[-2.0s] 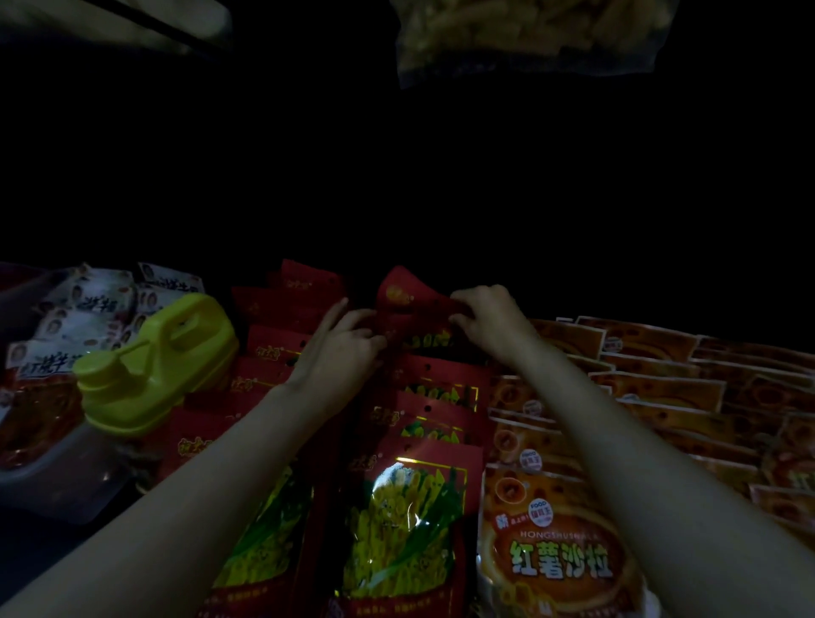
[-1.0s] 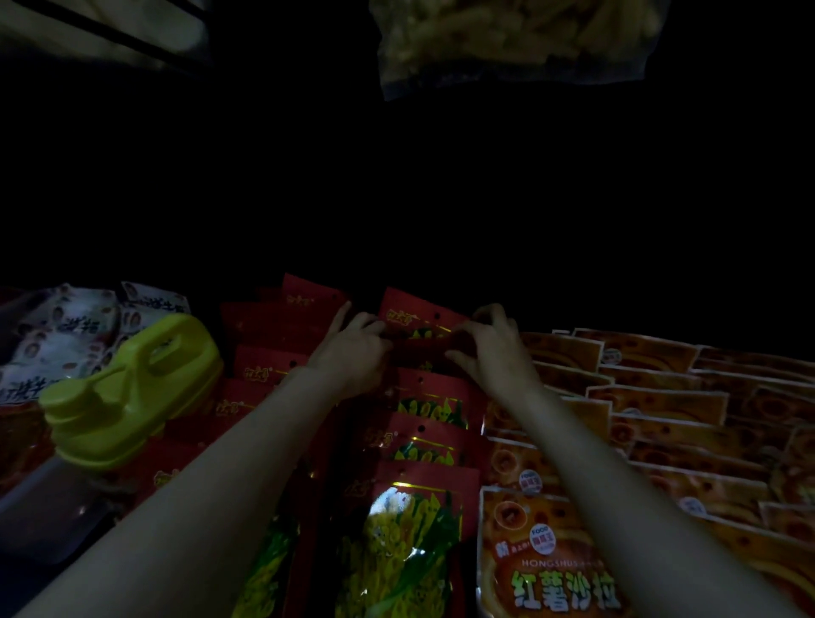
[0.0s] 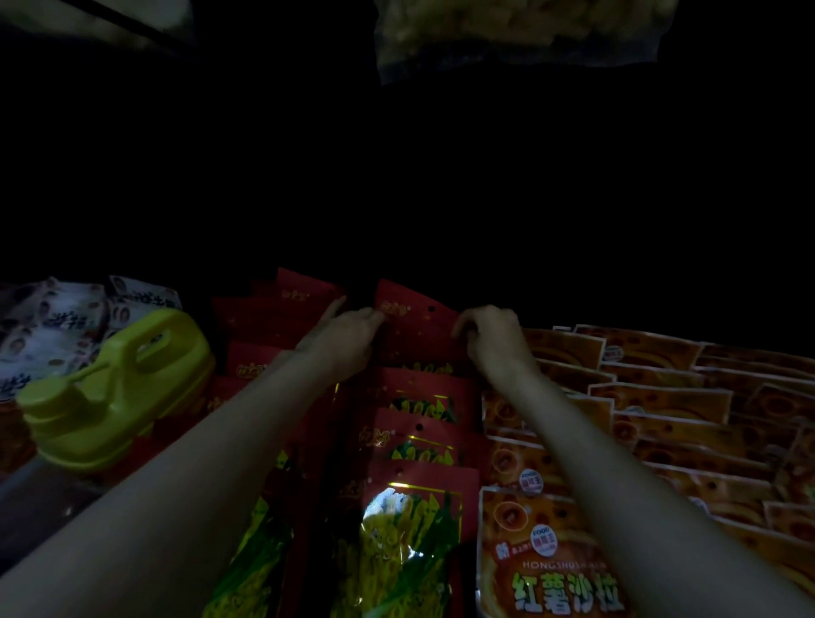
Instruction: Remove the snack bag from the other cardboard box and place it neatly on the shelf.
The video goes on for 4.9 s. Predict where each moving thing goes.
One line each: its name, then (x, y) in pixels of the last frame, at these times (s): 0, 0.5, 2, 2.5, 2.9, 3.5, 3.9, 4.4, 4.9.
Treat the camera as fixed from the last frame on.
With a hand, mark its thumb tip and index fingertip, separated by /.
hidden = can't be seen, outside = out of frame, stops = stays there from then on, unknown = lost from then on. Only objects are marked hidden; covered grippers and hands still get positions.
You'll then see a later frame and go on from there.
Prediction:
red snack bag with green picture: (418, 334) (419, 343) (437, 356) stops
red snack bag with green picture: (307, 291) (307, 291) (310, 315) (317, 308) (315, 317) (316, 305) (320, 292) (479, 244) (475, 256)
left hand: (366, 338)/(387, 310) (314, 339)/(331, 305) (235, 318)/(252, 316) (263, 317)/(289, 277) (258, 337)/(291, 320) (286, 318)/(298, 286) (274, 333)/(289, 304) (397, 336)/(394, 281) (419, 336)/(414, 297)
right hand: (478, 329)/(454, 329) (455, 362)/(454, 330) (339, 332)/(326, 327) (347, 286)/(354, 286) (373, 295)/(352, 285) (348, 294)/(347, 283) (388, 262)/(364, 245) (580, 175)/(556, 145) (567, 206)/(544, 182)

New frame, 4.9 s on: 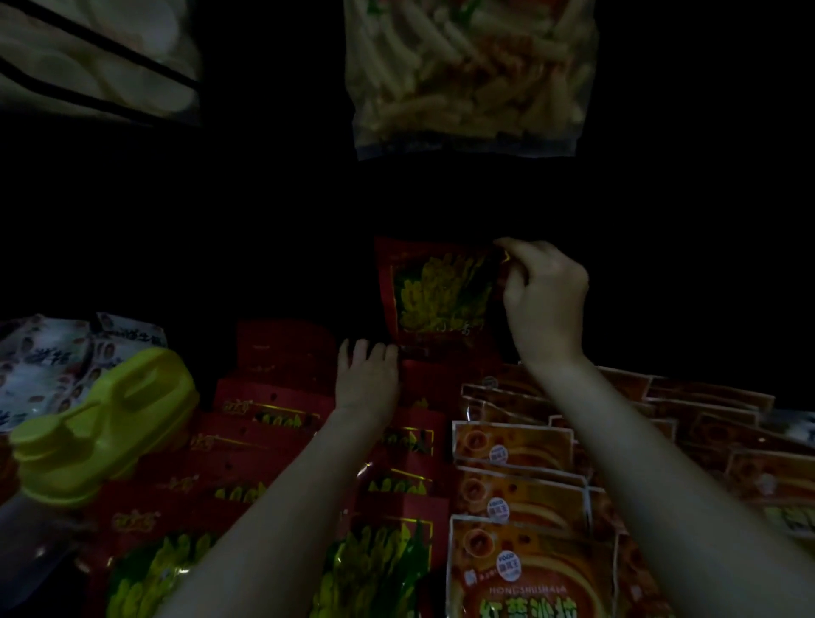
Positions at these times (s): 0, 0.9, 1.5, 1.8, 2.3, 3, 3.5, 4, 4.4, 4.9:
red snack bag with green picture: (442, 301) (399, 317) (402, 352) (402, 351) (408, 351) (402, 357) (398, 352) (390, 357) (400, 337) (507, 334)
left hand: (395, 371)/(391, 334) (395, 394)/(397, 380) (391, 392)/(396, 384) (388, 375)/(390, 365) (373, 376)/(377, 342) (367, 396)/(371, 374) (362, 380)/(355, 347) (368, 403)/(361, 339) (351, 385)/(344, 361) (333, 465)/(346, 425)
right hand: (519, 260)/(499, 239) (472, 283)/(452, 261) (463, 298)/(437, 276) (461, 319)/(439, 302) (464, 341)/(444, 317) (439, 356)/(432, 349) (433, 345)/(430, 335) (445, 361)/(436, 364) (452, 318)/(450, 313) (590, 293)/(591, 278)

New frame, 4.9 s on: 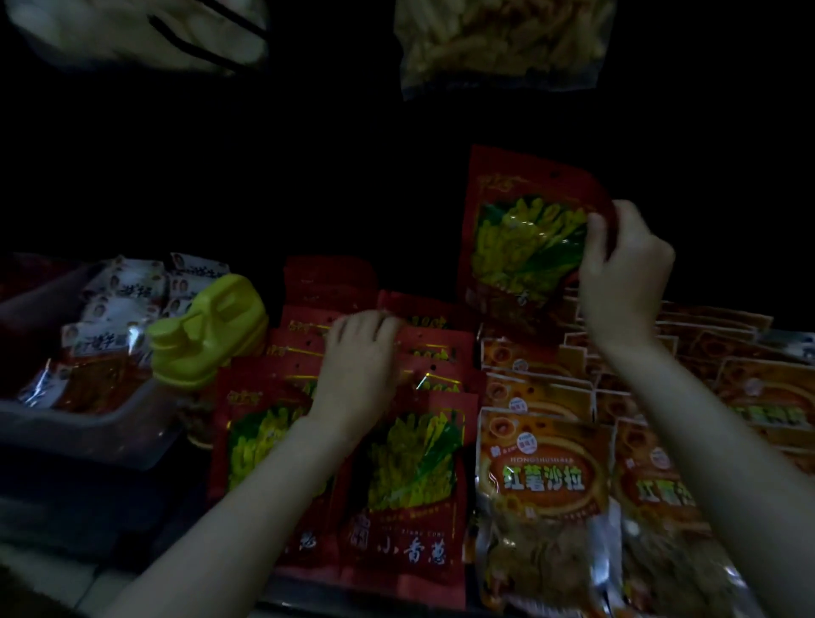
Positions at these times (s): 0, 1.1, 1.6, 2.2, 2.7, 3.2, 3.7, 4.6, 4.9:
red snack bag with green picture: (531, 248) (415, 476) (424, 450) (417, 479) (423, 477) (425, 476) (424, 475) (428, 448) (428, 448)
left hand: (388, 359)/(396, 331) (356, 613)/(387, 510) (369, 559)/(397, 466) (367, 538)/(382, 460) (427, 503)/(413, 404) (422, 552)/(402, 435) (445, 426)/(429, 364) (417, 346)/(418, 314) (402, 341)/(402, 304)
right hand: (602, 207)/(604, 198) (414, 571)/(427, 458) (417, 528)/(427, 422) (411, 514)/(409, 426) (431, 366)/(434, 342) (441, 396)/(447, 363) (449, 361)/(439, 315) (464, 316)/(466, 294) (455, 305)/(442, 282)

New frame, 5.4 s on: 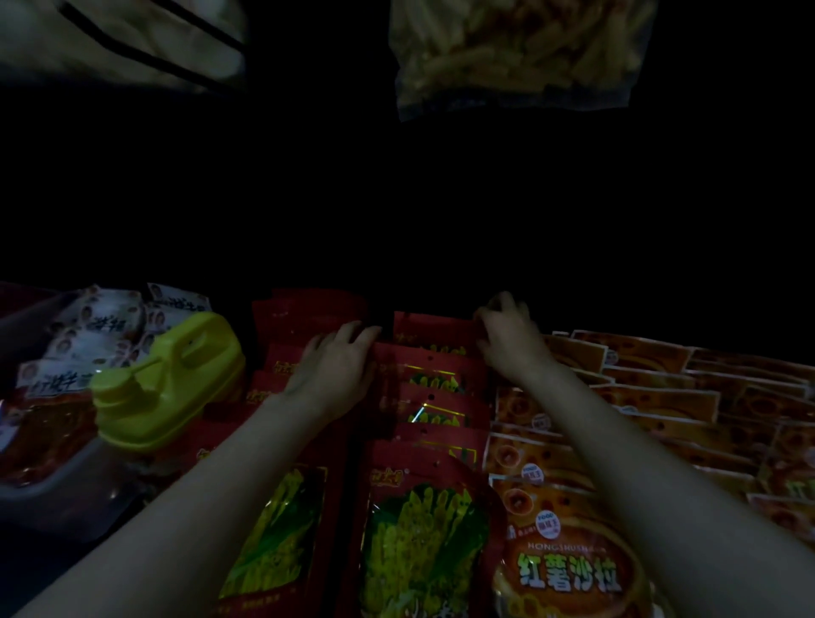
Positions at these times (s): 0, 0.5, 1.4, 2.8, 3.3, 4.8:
left hand: (373, 358)/(379, 315) (304, 364)/(310, 323) (311, 334)/(321, 326) (356, 310)/(359, 286) (355, 337)/(371, 286) outside/(401, 553)
right hand: (481, 336)/(475, 310) (347, 325)/(330, 294) (367, 310)/(351, 283) (400, 297)/(389, 295) (430, 297)/(409, 291) (443, 450)/(453, 429)

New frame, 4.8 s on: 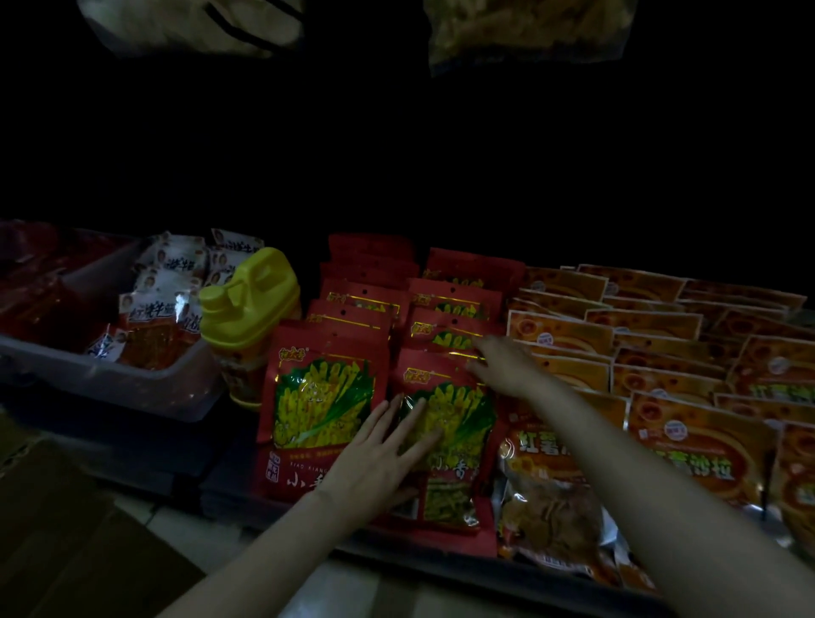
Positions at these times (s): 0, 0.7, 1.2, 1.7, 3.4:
red snack bag with green picture: (443, 440) (440, 433) (441, 433) (442, 433) (428, 429)
left hand: (404, 522)/(428, 430) (421, 485)/(449, 423) unknown
right hand: (462, 358)/(470, 345) (483, 333)/(487, 327) (489, 309)/(490, 275) (499, 291)/(500, 279) (534, 542)/(523, 427)

